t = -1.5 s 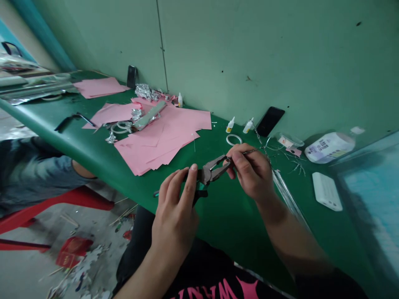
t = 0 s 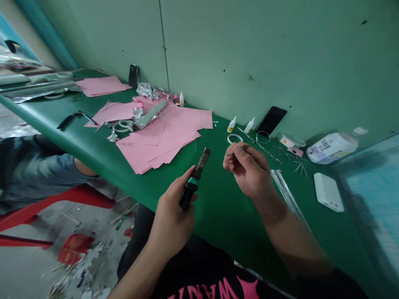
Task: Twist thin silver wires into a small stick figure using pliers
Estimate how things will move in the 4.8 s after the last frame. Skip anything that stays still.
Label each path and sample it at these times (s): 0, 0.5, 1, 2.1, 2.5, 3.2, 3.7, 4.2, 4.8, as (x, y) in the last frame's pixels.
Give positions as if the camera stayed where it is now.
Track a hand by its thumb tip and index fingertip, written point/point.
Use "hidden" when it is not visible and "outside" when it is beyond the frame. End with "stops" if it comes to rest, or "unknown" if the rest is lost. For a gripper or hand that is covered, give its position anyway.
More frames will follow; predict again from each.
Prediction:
green and black pliers: (193, 182) (195, 182) (197, 187) (190, 186) (195, 188) (201, 200) (200, 208) (205, 207) (195, 189)
silver wire stick figure: (247, 148) (237, 150) (240, 154) (232, 150) (234, 153) (229, 155) (226, 156) (228, 156) (238, 143)
left hand: (191, 201)/(196, 168) (194, 200)/(199, 167) (184, 208)/(202, 168) (178, 207)/(196, 171) (184, 213)/(200, 180) (192, 233)/(208, 198) (186, 239)/(210, 204) (198, 218)/(216, 204) (198, 207)/(200, 172)
right hand: (235, 147)/(232, 159) (230, 147)/(230, 159) (228, 155)/(223, 160) (222, 162)/(220, 166) (218, 165)/(219, 167) (221, 166)/(219, 162) (221, 165)/(217, 164) (225, 165)/(216, 166) (236, 144)/(231, 147)

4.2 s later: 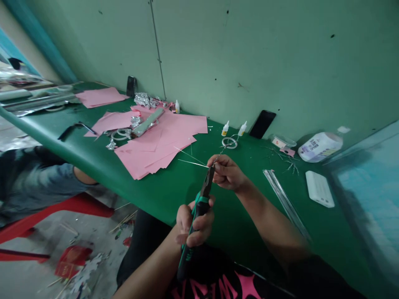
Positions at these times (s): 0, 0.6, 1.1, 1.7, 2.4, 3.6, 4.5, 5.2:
green and black pliers: (200, 208) (190, 190) (190, 174) (198, 170) stops
silver wire stick figure: (217, 158) (225, 146) (230, 139) (246, 126) (246, 115) (250, 121) (244, 125) (245, 127)
left hand: (193, 218)/(211, 204) (192, 206)/(194, 174) (196, 176)/(199, 162) (239, 125)/(242, 125) (229, 110)/(231, 112) (231, 121)/(238, 121) (229, 126)/(233, 129) (228, 128)/(230, 132)
right hand: (215, 166)/(207, 168) (222, 147)/(220, 150) (230, 137)/(230, 141) (241, 125)/(240, 130) (239, 118)/(237, 120) (243, 118)/(242, 124) (237, 125)/(238, 128) (237, 128)/(239, 132)

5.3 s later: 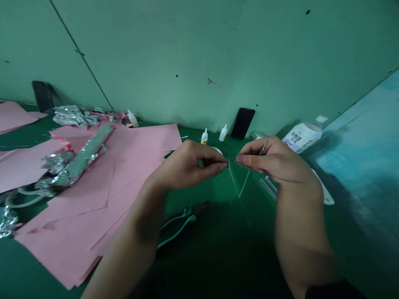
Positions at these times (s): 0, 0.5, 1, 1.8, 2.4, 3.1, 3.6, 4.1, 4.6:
silver wire stick figure: (246, 158) (247, 158) (246, 157) (246, 156) (247, 153) (240, 157) (239, 159) (237, 155) (237, 150)
left hand: (224, 167)/(226, 169) (228, 164)/(228, 166) (233, 163)/(234, 165) (228, 163)/(230, 164) (231, 166)/(233, 160) (222, 168)/(223, 165) (213, 156)/(225, 164) (211, 155)/(222, 157) (212, 157)/(220, 145)
right hand: (234, 162)/(237, 164) (235, 161)/(240, 164) (239, 158)/(243, 164) (238, 159)/(243, 164) (239, 156)/(244, 160) (231, 160)/(240, 164) (231, 162)/(244, 166) (227, 159)/(239, 163) (227, 152)/(231, 157)

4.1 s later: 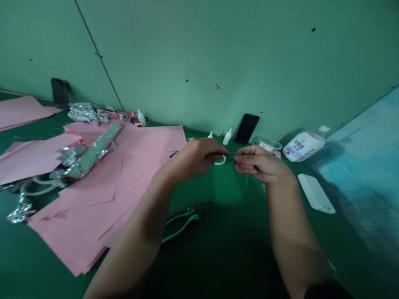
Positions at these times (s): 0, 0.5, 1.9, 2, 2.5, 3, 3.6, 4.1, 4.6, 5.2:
silver wire stick figure: (243, 157) (243, 152) (250, 147) (247, 145) (245, 138) (240, 141) (236, 136) (239, 135) (237, 135) (236, 139)
left hand: (218, 156)/(228, 159) (219, 157)/(227, 147) (231, 146)/(233, 148) (228, 141)/(226, 144) (234, 145)/(227, 145) (224, 145)/(226, 145) (221, 144)/(226, 136) (225, 146)/(230, 150) (226, 148)/(228, 157) (224, 150)/(224, 157)
right hand: (233, 160)/(244, 165) (233, 153)/(237, 159) (246, 145)/(239, 153) (274, 136)/(242, 137) (230, 146)/(232, 142) (225, 150)/(225, 149) (229, 138)/(228, 138) (234, 136)/(232, 139) (231, 139)/(229, 142) (228, 140)/(228, 145)

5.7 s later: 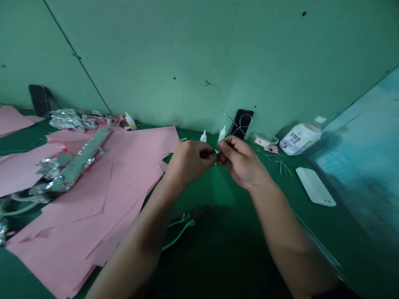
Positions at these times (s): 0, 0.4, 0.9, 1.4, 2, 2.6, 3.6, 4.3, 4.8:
left hand: (210, 157)/(215, 159) (210, 157)/(212, 159) (212, 160)/(213, 161) (213, 152)/(217, 152) (219, 141)/(219, 151) (224, 152)/(216, 146) (215, 150)/(218, 155) (221, 149)/(224, 155) (220, 143)/(216, 159)

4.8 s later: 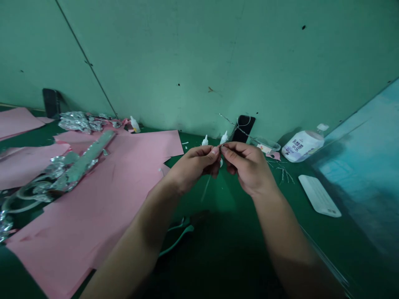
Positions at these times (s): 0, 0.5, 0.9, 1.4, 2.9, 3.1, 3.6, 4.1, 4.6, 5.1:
silver wire stick figure: (229, 140) (230, 136) (234, 136) (239, 136) (242, 137) (238, 134) (233, 135) (240, 136) (246, 136) (241, 133)
left hand: (221, 148)/(217, 164) (218, 144)/(218, 158) (221, 147)/(220, 164) (221, 150)/(223, 159) (229, 155)/(224, 162) (232, 153)/(228, 159) (233, 158)/(222, 164) (231, 161)/(226, 162) (232, 150)/(232, 156) (230, 144)/(225, 161)
right hand: (221, 147)/(218, 149) (222, 147)/(219, 146) (224, 145)/(223, 146) (228, 145)/(226, 147) (231, 145)/(229, 146) (230, 143)/(227, 140) (226, 145)/(223, 144) (230, 143)/(227, 144) (233, 142)/(228, 145) (235, 144)/(228, 142)

